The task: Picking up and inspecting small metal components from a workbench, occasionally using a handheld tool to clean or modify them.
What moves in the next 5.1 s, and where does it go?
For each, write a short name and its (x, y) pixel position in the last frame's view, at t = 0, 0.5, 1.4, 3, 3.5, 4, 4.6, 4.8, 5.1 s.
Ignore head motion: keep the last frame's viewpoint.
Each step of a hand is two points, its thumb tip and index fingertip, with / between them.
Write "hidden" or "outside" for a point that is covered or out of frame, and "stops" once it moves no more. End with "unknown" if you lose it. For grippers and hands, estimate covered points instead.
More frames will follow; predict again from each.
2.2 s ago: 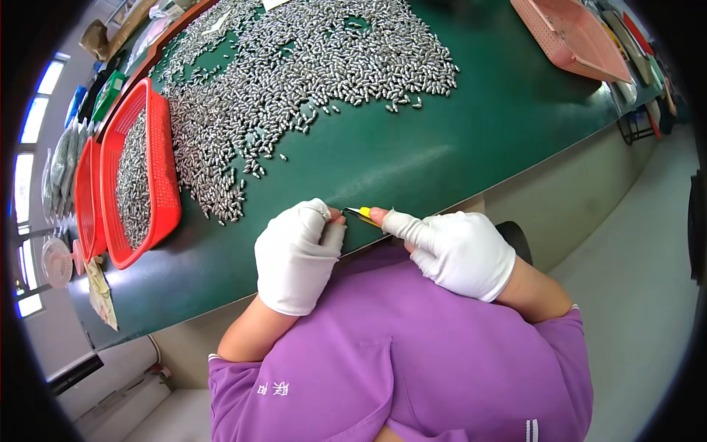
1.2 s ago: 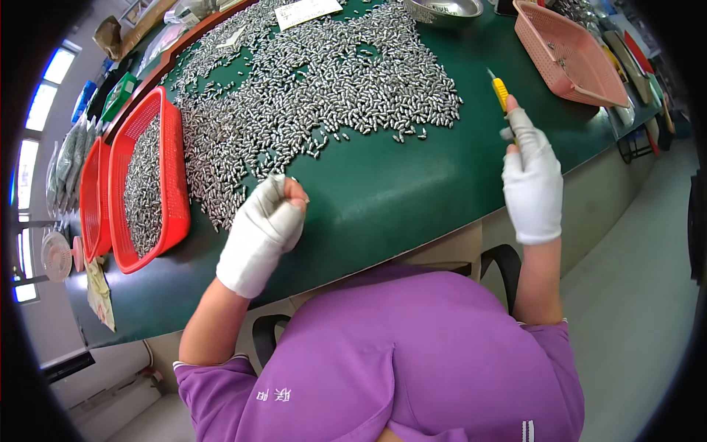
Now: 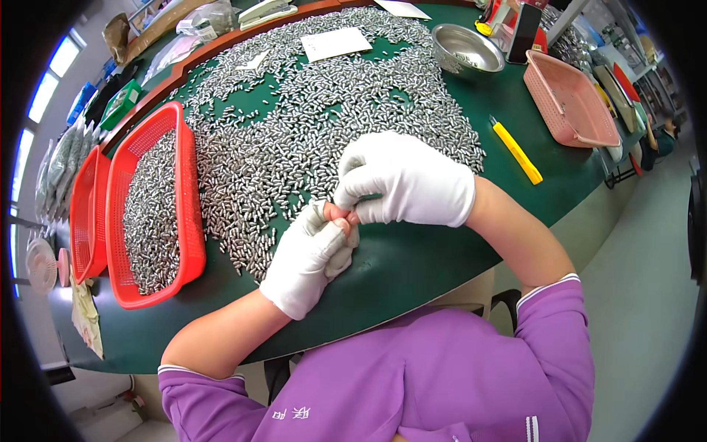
right hand: (353, 219)/(345, 209) (381, 154)/(381, 148) (352, 222)/(349, 209) (357, 202)/(350, 190) (363, 199)/(359, 192) (366, 196)/(367, 190) (356, 202)/(350, 190) (364, 178)/(360, 172) (363, 190)/(360, 183)

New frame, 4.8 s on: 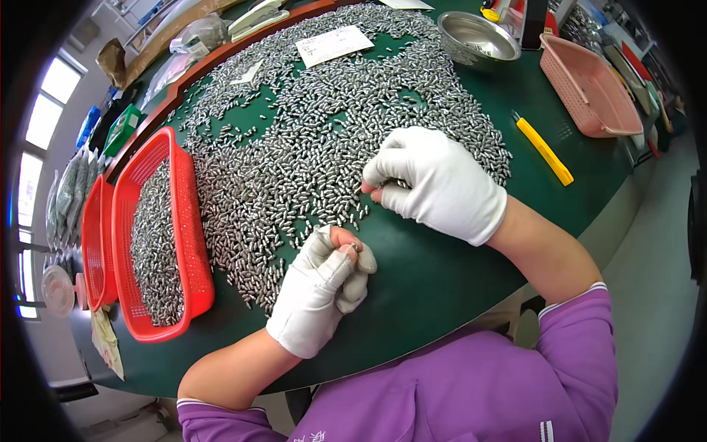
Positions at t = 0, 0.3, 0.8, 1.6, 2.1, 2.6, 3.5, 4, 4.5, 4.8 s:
left hand: (349, 245)/(351, 248) (352, 255)/(349, 241) (354, 245)/(358, 239) (345, 248)/(352, 235) (351, 244)/(355, 240) (348, 240)/(356, 241) (346, 241)/(352, 239) (342, 241)/(355, 239) (330, 244)/(341, 237) (339, 246)/(344, 236)
right hand: (379, 196)/(374, 190) (380, 209)/(376, 201) (369, 248)/(360, 232) (378, 216)/(374, 207) (365, 247)/(356, 230) (365, 245)/(362, 231) (365, 232)/(367, 214) (369, 239)/(362, 223) (371, 226)/(367, 218) (373, 220)/(374, 210)

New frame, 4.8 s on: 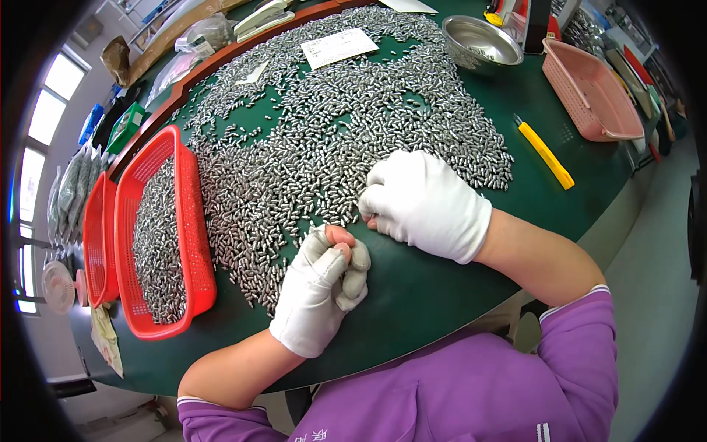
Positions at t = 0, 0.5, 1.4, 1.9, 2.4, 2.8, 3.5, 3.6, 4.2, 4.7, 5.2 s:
left hand: (342, 247)/(347, 237) (352, 241)/(358, 242) (345, 245)/(346, 235) (349, 241)/(357, 241) (345, 239)/(357, 241) (343, 239)/(351, 244) (348, 243)/(354, 238) (349, 239)/(357, 239) (341, 235)/(359, 242) (344, 238)/(354, 241) (353, 243)/(362, 244)
right hand: (376, 221)/(376, 212) (364, 243)/(363, 226) (370, 220)/(370, 208) (364, 246)/(358, 230) (368, 239)/(361, 229) (377, 195)/(369, 186) (368, 220)/(372, 204) (364, 237)/(367, 215) (367, 240)/(360, 224) (368, 223)/(365, 209) (367, 247)/(366, 233)

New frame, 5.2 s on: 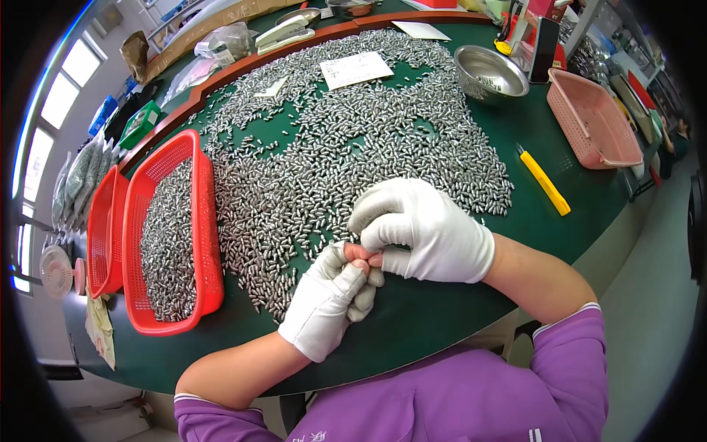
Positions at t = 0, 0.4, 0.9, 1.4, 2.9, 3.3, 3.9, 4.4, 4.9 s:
yellow utility knife: (544, 180) (544, 180) (544, 180) (544, 180) (447, 317) (426, 328) (419, 327) (368, 329) (459, 228)
left hand: (361, 258)/(368, 259) (360, 254)/(368, 258) (356, 249)/(367, 253) (233, 205)/(242, 207) (382, 315)/(386, 310) (380, 319)/(381, 318) (381, 320)/(383, 322) (245, 319)/(244, 318) (296, 320)/(302, 318)
right hand: (373, 262)/(374, 249) (373, 262)/(369, 248) (374, 259)/(368, 247) (374, 207)/(367, 196) (471, 342)/(461, 304) (455, 352)/(439, 319) (459, 353)/(433, 327) (365, 376)/(350, 355) (439, 265)/(437, 238)

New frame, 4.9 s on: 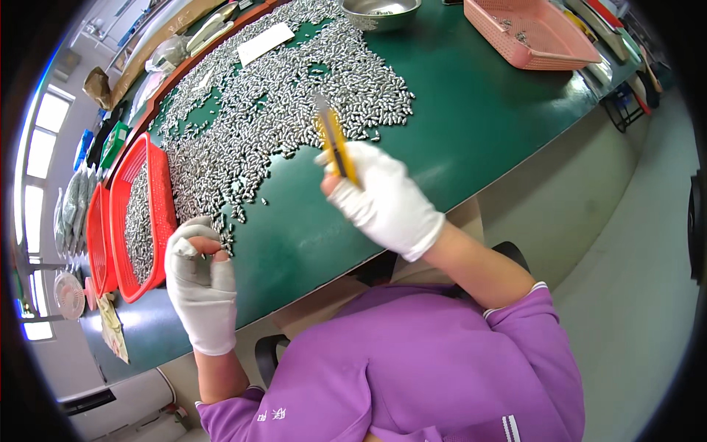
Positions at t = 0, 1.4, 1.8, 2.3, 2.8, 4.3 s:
yellow utility knife: (335, 144) (444, 75) stops
left hand: (218, 255)/(215, 249) (315, 240)/(312, 233) (296, 215)/(307, 207) (283, 197)/(294, 203) (272, 189)/(285, 195) (269, 188)/(279, 195)
right hand: (321, 182)/(327, 161) (298, 145)/(301, 141) (306, 162)/(301, 155) (295, 198)/(286, 182) (286, 186)/(275, 172) (318, 55)/(324, 52)

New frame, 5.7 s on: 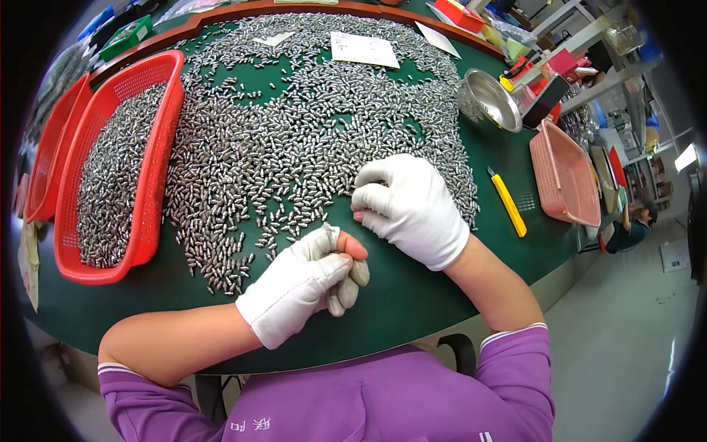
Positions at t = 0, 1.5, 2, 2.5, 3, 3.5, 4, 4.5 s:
left hand: (357, 255)/(359, 255) (352, 252)/(352, 241) (348, 241)/(351, 248) (347, 244)/(350, 245) (351, 250)/(352, 242) (350, 239)/(350, 245) (350, 249)/(350, 243) (354, 247)/(353, 244)
right hand: (361, 215)/(362, 204) (367, 212)/(369, 199) (357, 254)/(360, 232) (374, 204)/(379, 194) (368, 214)/(370, 200) (366, 243)/(371, 223) (383, 200)/(387, 188) (365, 239)/(373, 218)

